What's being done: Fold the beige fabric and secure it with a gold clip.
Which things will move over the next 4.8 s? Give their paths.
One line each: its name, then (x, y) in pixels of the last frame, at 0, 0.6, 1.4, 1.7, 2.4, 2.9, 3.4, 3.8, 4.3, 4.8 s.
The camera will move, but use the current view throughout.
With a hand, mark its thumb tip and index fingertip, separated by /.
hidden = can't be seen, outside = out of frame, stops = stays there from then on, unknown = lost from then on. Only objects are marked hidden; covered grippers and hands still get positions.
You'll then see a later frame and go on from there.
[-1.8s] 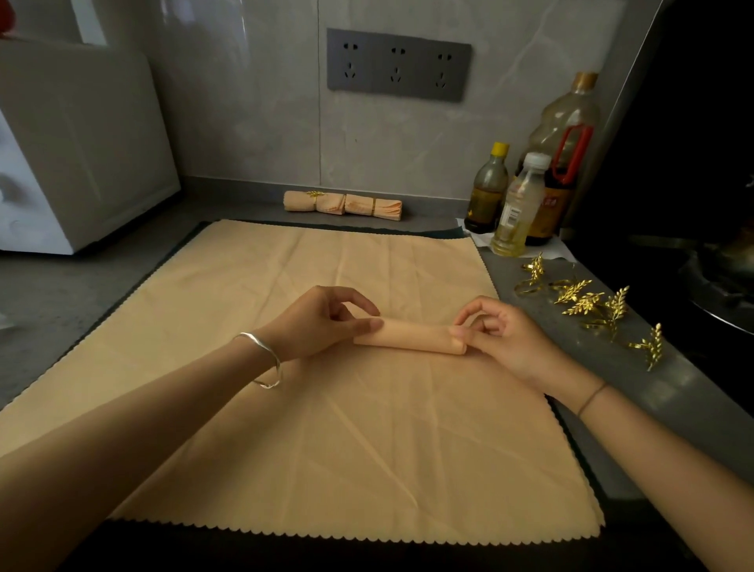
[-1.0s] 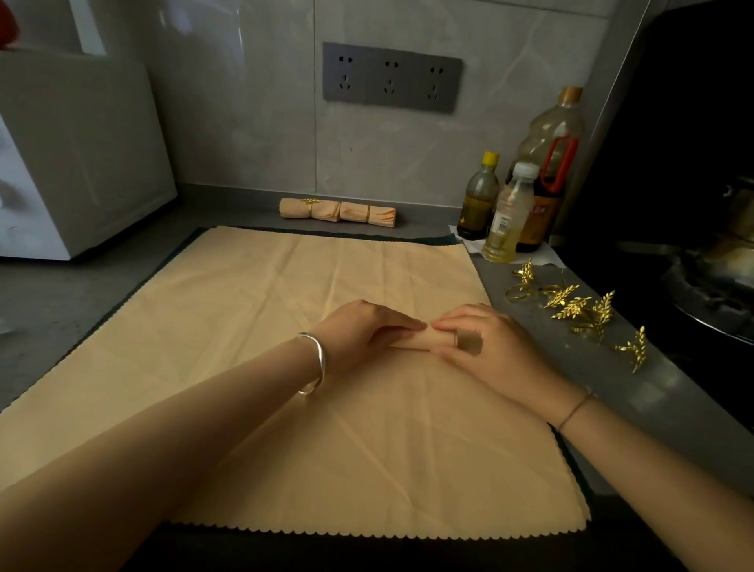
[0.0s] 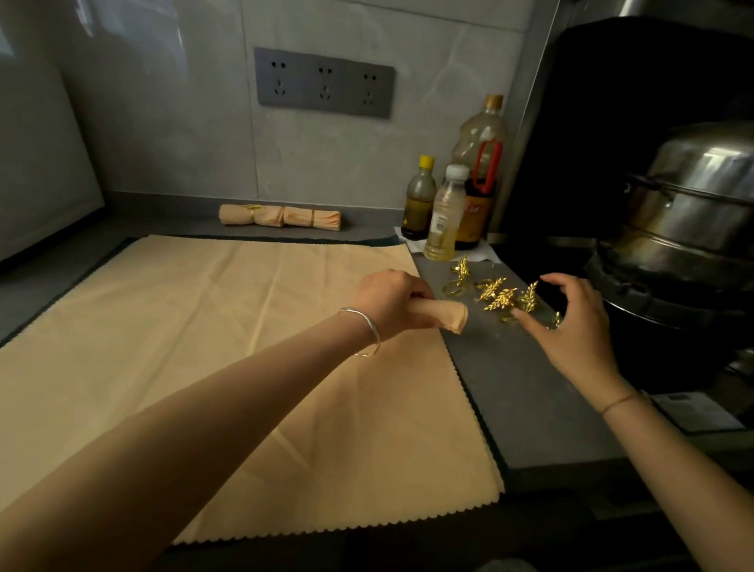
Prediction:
rolled beige napkin: (418, 311) (411, 309) (307, 285) (312, 294) (321, 297) (327, 293) (329, 303) stops
gold leaf napkin ring: (555, 322) (540, 323) (349, 273) (333, 280) (330, 287) (320, 283) (328, 296) stops
left hand: (439, 315)/(432, 295) (433, 317)/(429, 296) (326, 295)/(326, 276) (331, 303)/(329, 286) (340, 311)/(338, 281) (324, 303)/(325, 271) (314, 323)/(316, 292) (316, 322)/(318, 293) (311, 316)/(312, 287) (313, 315)/(315, 289)
right hand: (515, 314)/(541, 282) (515, 328)/(521, 316) (342, 293)/(355, 265) (336, 299)/(345, 272) (343, 302)/(340, 279) (361, 302)/(362, 280) (332, 320)/(332, 281) (325, 318)/(325, 291) (369, 292)/(382, 293) (367, 302)/(373, 303)

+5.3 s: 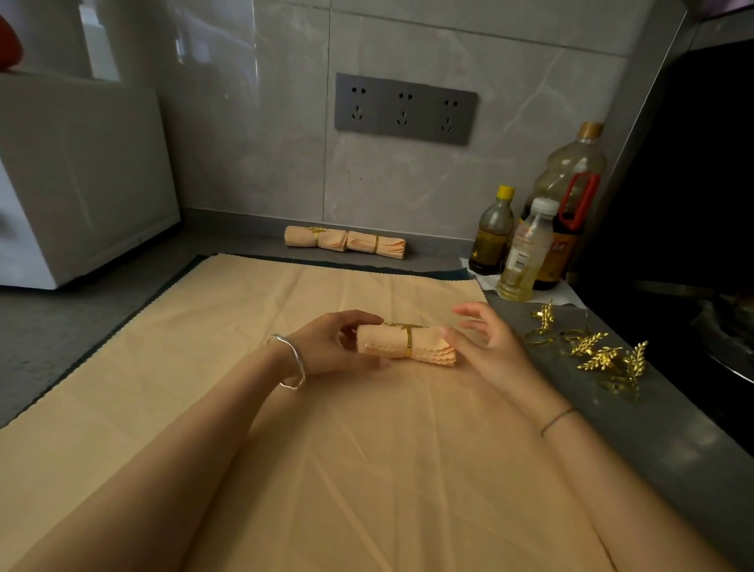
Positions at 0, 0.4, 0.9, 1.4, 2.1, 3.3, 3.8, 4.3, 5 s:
rolled beige napkin: (406, 343) (407, 347) (384, 264) (377, 252) stops
gold leaf napkin ring: (408, 335) (408, 340) (385, 258) (378, 247) stops
beige scalloped-edge napkin: (344, 389) (344, 389) (344, 389) (344, 389) (344, 389) (339, 346) (366, 365) (393, 397) (386, 380)
left hand: (380, 357)/(387, 321) (389, 353)/(387, 334) (368, 268)/(356, 243) (354, 254)/(347, 240) (375, 326)/(360, 287) outside/(381, 489) (187, 460)/(181, 464) (232, 350)/(222, 343) (284, 298)/(281, 287)
right hand: (439, 326)/(448, 308) (425, 361)/(425, 337) (401, 273)/(405, 257) (393, 256)/(398, 247) (406, 294)/(408, 271) (448, 563)/(406, 521) (545, 536)/(509, 527) (503, 376)/(512, 400) (449, 309)/(447, 311)

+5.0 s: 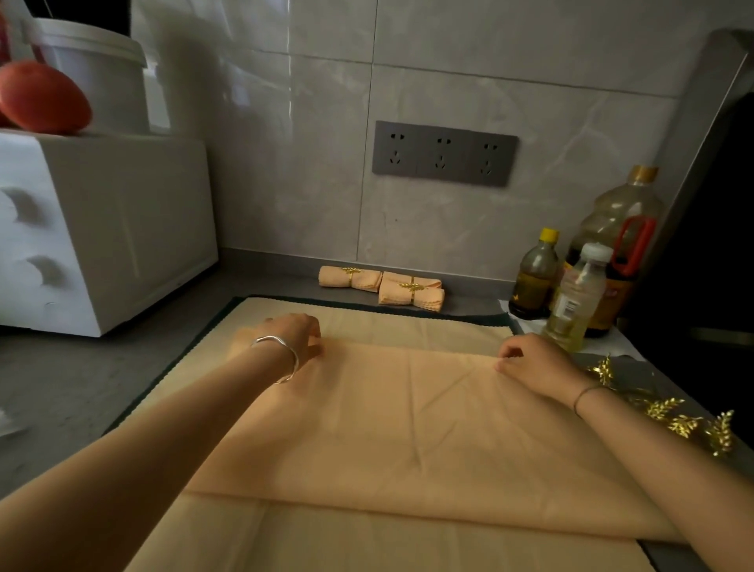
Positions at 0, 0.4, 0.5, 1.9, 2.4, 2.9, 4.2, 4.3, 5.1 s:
beige scalloped-edge napkin: (415, 422) (413, 420) (413, 419) (407, 404) (404, 401) (406, 404) (418, 441) (414, 436) (408, 428)
left hand: (320, 346)/(318, 333) (318, 344)/(316, 327) (332, 354)/(333, 322) (357, 427)/(335, 380) (318, 415)/(294, 372) (346, 453)/(333, 386) (310, 437)/(294, 433) (315, 428)/(303, 424) (393, 428)/(404, 388)
right hand: (495, 361)/(493, 364) (492, 361)/(491, 363) (492, 362)/(491, 358) (508, 432)/(509, 393) (539, 429)/(547, 394) (504, 444)/(500, 397) (509, 469)/(513, 470) (498, 447)/(508, 459) (484, 423)/(499, 429)

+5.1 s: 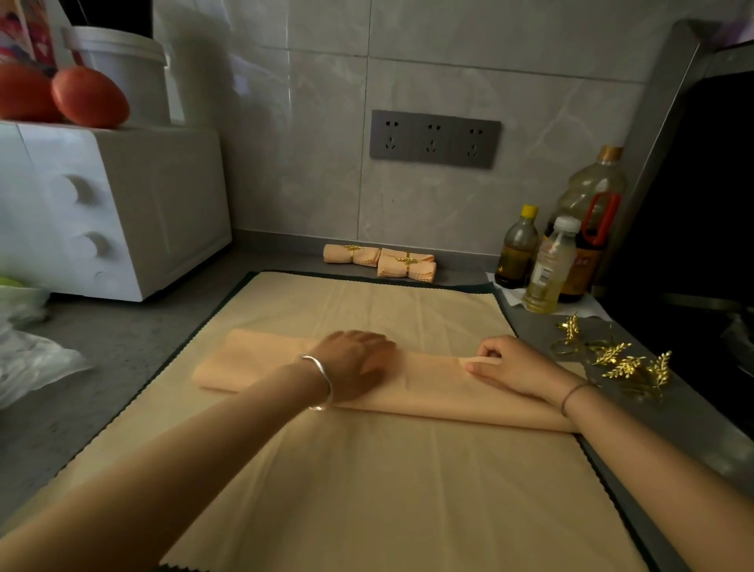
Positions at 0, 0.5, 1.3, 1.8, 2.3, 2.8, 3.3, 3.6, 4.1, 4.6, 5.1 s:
beige scalloped-edge napkin: (404, 383) (404, 384) (412, 387) (413, 386) (407, 384) (408, 383) (405, 384) (399, 383) (398, 388) (418, 402) (415, 396)
left hand: (389, 366)/(398, 337) (402, 372)/(402, 341) (410, 377)/(401, 342) (407, 376)/(400, 341) (331, 360)/(319, 328) (332, 346)/(323, 321) (369, 348)/(352, 339) (356, 344)/(345, 348) (365, 387)/(346, 396) (385, 392)/(358, 408) (439, 389)/(461, 375)
right hand: (464, 365)/(477, 369) (416, 358)/(413, 335) (536, 382)/(542, 354) (444, 366)/(441, 339) (419, 372)/(410, 344) (420, 372)/(413, 344) (386, 409)/(383, 395) (381, 412)/(373, 407) (448, 375)/(440, 373) (464, 438)/(437, 407) (450, 475)/(422, 418)

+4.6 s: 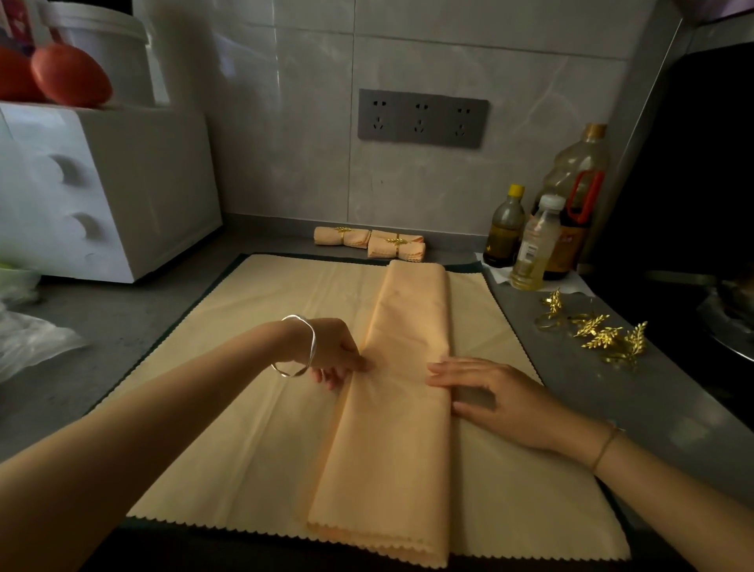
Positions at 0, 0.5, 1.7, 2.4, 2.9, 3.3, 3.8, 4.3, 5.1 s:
beige scalloped-edge napkin: (404, 372) (402, 367) (411, 308) (424, 337) (424, 340) (425, 346) (424, 344) (425, 342) (426, 384)
left hand: (372, 363)/(347, 379) (425, 360)/(446, 347) (379, 314)/(368, 313) (387, 354)/(377, 372) (387, 356)/(377, 374) (394, 361)/(382, 382) (418, 371)/(423, 332) (425, 393)/(418, 343) (382, 421)/(426, 377)
right hand: (448, 404)/(422, 375) (433, 437)/(407, 385) (439, 295)/(438, 300) (447, 320)/(450, 335) (456, 348)/(459, 350) (457, 355)/(474, 361) (448, 380)/(426, 340) (444, 416)/(434, 350) (471, 425)/(436, 376)

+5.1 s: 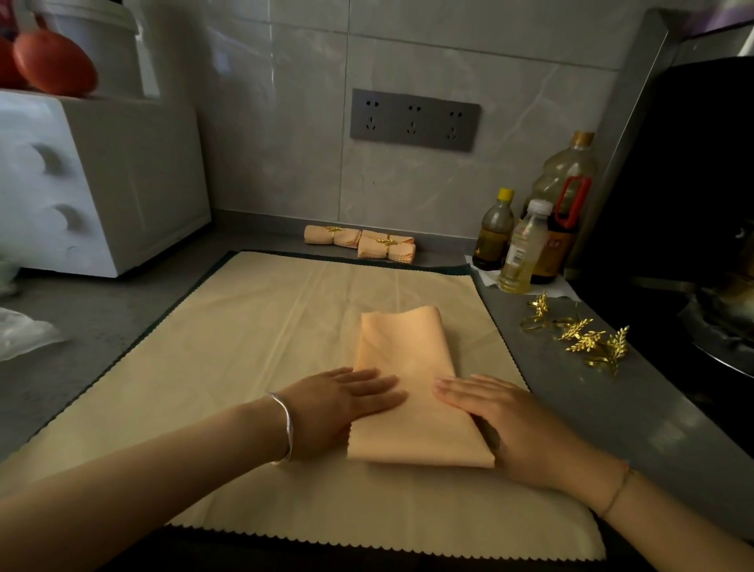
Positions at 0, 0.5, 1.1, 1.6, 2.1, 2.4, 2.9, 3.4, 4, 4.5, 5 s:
beige scalloped-edge napkin: (411, 384) (413, 353) (409, 347) (410, 351) (416, 352) (410, 355) (407, 353) (409, 350) (407, 365) (402, 358) (400, 358)
left hand: (366, 421)/(412, 378) (374, 365)/(363, 368) (392, 313)/(381, 303) (392, 318)/(393, 317) (408, 348)/(403, 318) (408, 348)/(403, 318) (405, 390)/(407, 342) (382, 363)/(405, 339) (377, 374)/(367, 368) (386, 347)/(383, 322) (398, 339)/(398, 339)
right hand: (455, 426)/(421, 376) (447, 382)/(448, 388) (439, 351)/(443, 352) (435, 341)/(447, 355) (436, 340)/(443, 326) (421, 343)/(414, 316) (426, 352)/(421, 321) (438, 387)/(424, 346) (443, 388)/(439, 373) (433, 360)/(448, 341) (422, 362)/(413, 330)

